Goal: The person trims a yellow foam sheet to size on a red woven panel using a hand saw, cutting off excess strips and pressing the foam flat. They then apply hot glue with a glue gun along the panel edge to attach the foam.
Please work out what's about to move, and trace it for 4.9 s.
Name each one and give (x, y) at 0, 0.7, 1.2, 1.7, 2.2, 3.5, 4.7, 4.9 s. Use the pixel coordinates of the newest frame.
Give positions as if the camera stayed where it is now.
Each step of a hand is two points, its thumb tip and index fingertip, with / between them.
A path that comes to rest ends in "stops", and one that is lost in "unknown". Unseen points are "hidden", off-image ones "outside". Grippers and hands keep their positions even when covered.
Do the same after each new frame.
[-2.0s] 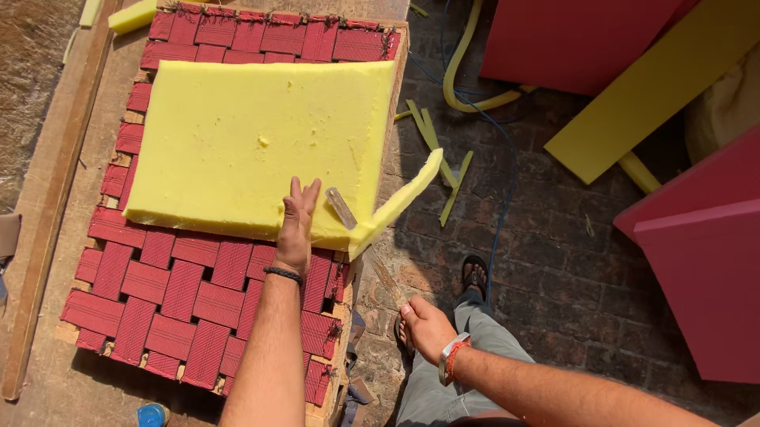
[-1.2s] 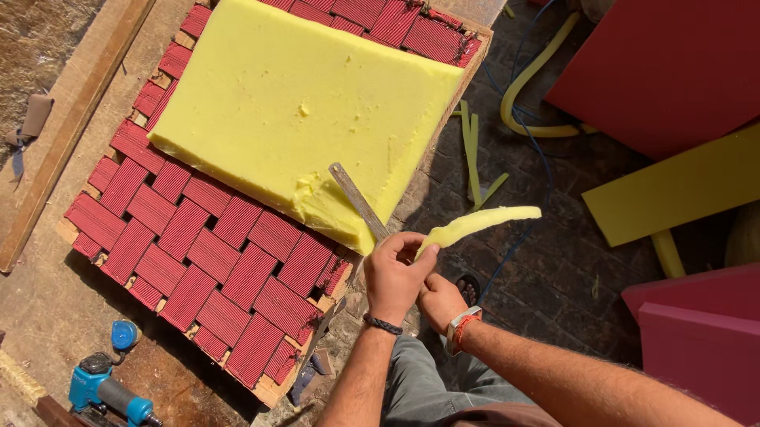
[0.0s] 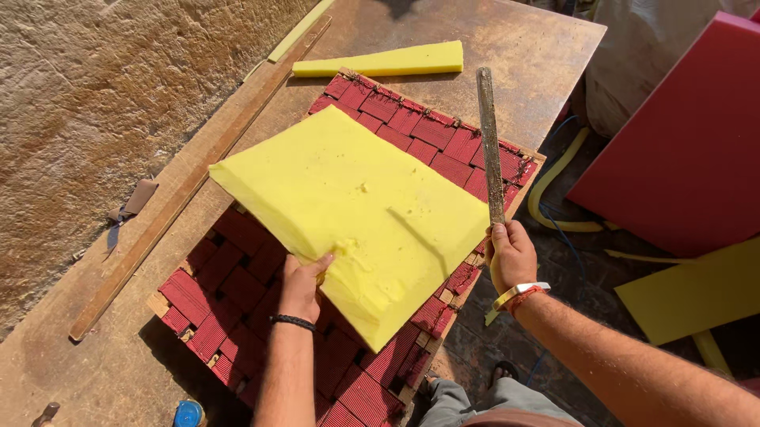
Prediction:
large yellow foam sheet: (354, 211) (348, 239) (354, 228) stops
long metal saw blade: (490, 148) (381, 115) (401, 98) (397, 107) (395, 107) (407, 120) (453, 81) (453, 81)
left hand: (331, 255)/(319, 251) (288, 332)/(252, 347) (298, 323)/(274, 326) (298, 326)/(276, 330) (296, 326)/(277, 329) (375, 215)/(352, 200) (345, 284)/(315, 282) (360, 311)/(316, 317)
right hand: (497, 226)/(488, 236) (419, 146)/(428, 149) (422, 131)/(421, 136) (423, 135)/(425, 139) (427, 137)/(424, 143) (435, 147)/(429, 150) (395, 203)/(381, 203) (387, 255)/(354, 241)

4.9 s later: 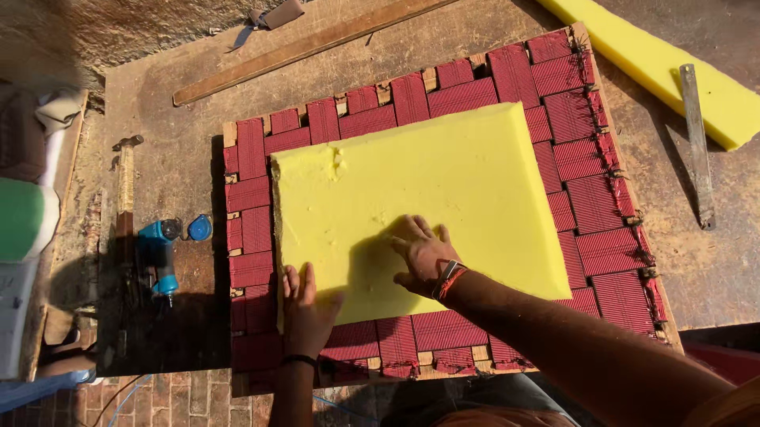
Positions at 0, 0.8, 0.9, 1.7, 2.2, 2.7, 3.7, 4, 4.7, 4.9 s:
long metal saw blade: (697, 146) (697, 146) (697, 146) (697, 146) (697, 146) (674, 151) (321, 208) (307, 182) (310, 220) (302, 179)
left hand: (342, 293)/(306, 263) (316, 335)/(314, 281) (323, 343)/(314, 284) (315, 323)/(310, 291) (425, 250)/(418, 217) (482, 245)/(457, 198) (302, 231)/(279, 198) (293, 243)/(277, 209) (284, 240)/(279, 213) (282, 242)/(280, 216)
right hand: (401, 280)/(388, 236) (412, 286)/(389, 240) (412, 291)/(393, 247) (405, 296)/(386, 253) (486, 248)/(494, 215) (656, 236)/(689, 213) (347, 268)/(348, 262) (321, 230)/(329, 229) (315, 272)/(326, 271) (310, 233)/(321, 236)

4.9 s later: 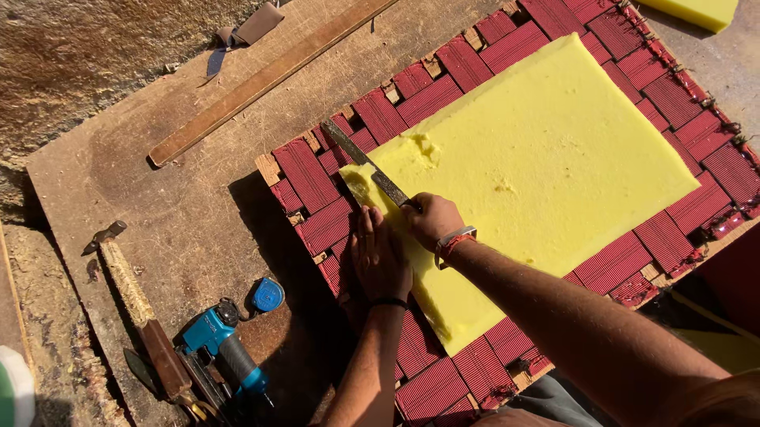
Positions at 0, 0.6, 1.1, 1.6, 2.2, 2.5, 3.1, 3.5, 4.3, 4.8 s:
long metal saw blade: (369, 165) (382, 176) (457, 158) (456, 157) (499, 122) (565, 113) (552, 121) (564, 117) (711, 63) (722, 28)
small yellow foam scrap: (354, 179) (354, 179) (343, 178) (334, 177) hidden hidden hidden hidden (608, 119) (732, 44)
left hand: (393, 231)/(372, 209) (387, 230)/(373, 207) (328, 170)/(326, 173) (334, 174)/(334, 176) (394, 220)/(392, 205) (468, 213)/(455, 201) (471, 190)/(468, 192) (442, 195)/(444, 190) (659, 102)/(658, 87) (660, 101)/(648, 92)
right hand: (411, 213)/(416, 215) (432, 219)/(434, 222) (491, 213)/(489, 222) (490, 212)/(489, 223) (531, 195)/(525, 204) (591, 183)/(584, 192) (593, 170)/(588, 181) (600, 167)/(594, 180) (723, 123)/(726, 119) (734, 86)/(732, 81)

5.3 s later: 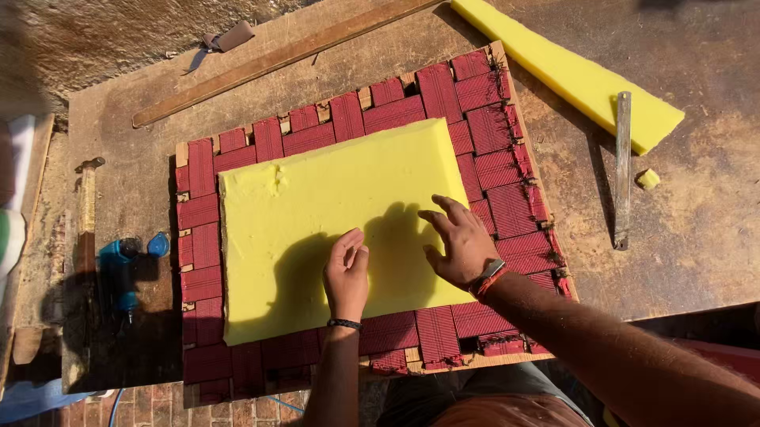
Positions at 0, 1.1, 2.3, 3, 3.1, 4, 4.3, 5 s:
left hand: (363, 246)/(358, 230) (287, 285)/(262, 260) (280, 329)/(252, 301) (218, 296)/(219, 279) (217, 287)/(217, 269) (250, 305)/(245, 269) (250, 301)/(244, 266) (239, 359)/(238, 327)
right hand: (429, 249)/(426, 209) (360, 305)/(358, 245) (354, 299)/(351, 240) (371, 300)/(363, 241) (373, 288)/(366, 240) (280, 362)/(314, 307) (279, 358)/(311, 305) (335, 317)/(343, 300)

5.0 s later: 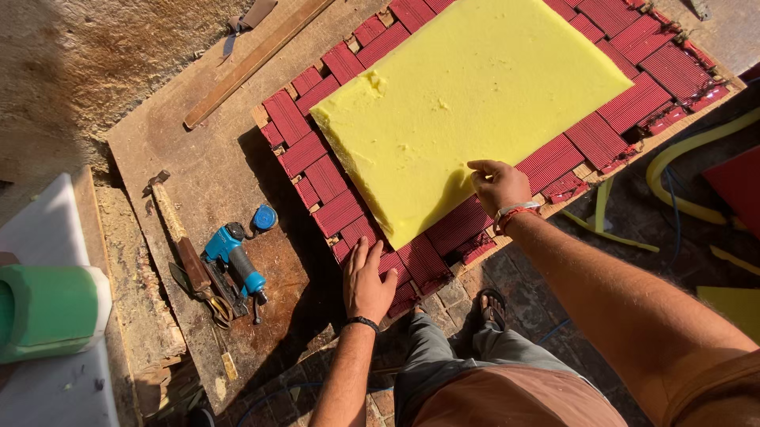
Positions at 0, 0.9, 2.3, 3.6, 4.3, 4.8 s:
left hand: (392, 267)/(378, 239) (422, 224)/(431, 214) (547, 278)/(625, 286) (467, 265)/(532, 272) (425, 258)/(465, 235) (411, 241)/(433, 184)
right hand: (475, 176)/(473, 163) (496, 270)/(498, 297) (642, 287)/(606, 269) (563, 229)/(512, 262) (481, 220)/(451, 228) (467, 225)/(400, 200)

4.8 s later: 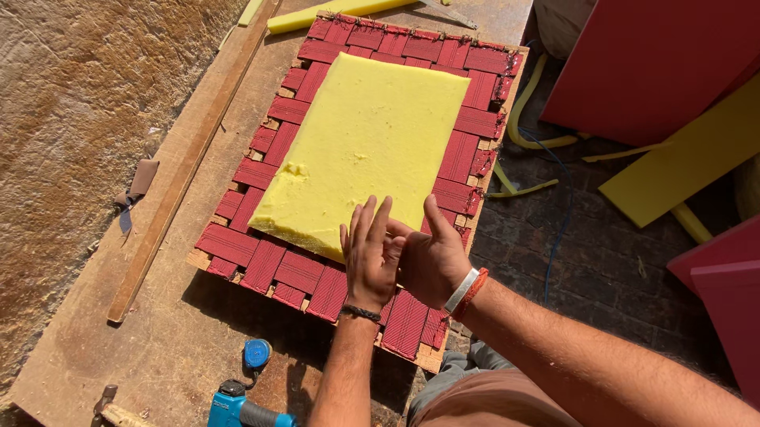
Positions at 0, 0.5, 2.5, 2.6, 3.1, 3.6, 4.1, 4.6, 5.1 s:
left hand: (401, 241)/(386, 195) (333, 235)/(368, 227) (495, 145)/(543, 140) (439, 151)/(472, 146) (383, 178)/(394, 164) (405, 182)/(377, 175) (422, 225)/(374, 194) (422, 225)/(384, 192) (406, 260)/(376, 219)
right hand: (433, 198)/(370, 222) (419, 189)/(355, 216) (445, 192)/(423, 220) (448, 179)/(423, 208) (464, 158)/(439, 181) (445, 171)/(438, 173) (432, 201)/(398, 175) (429, 203)/(404, 180) (435, 209)/(422, 208)

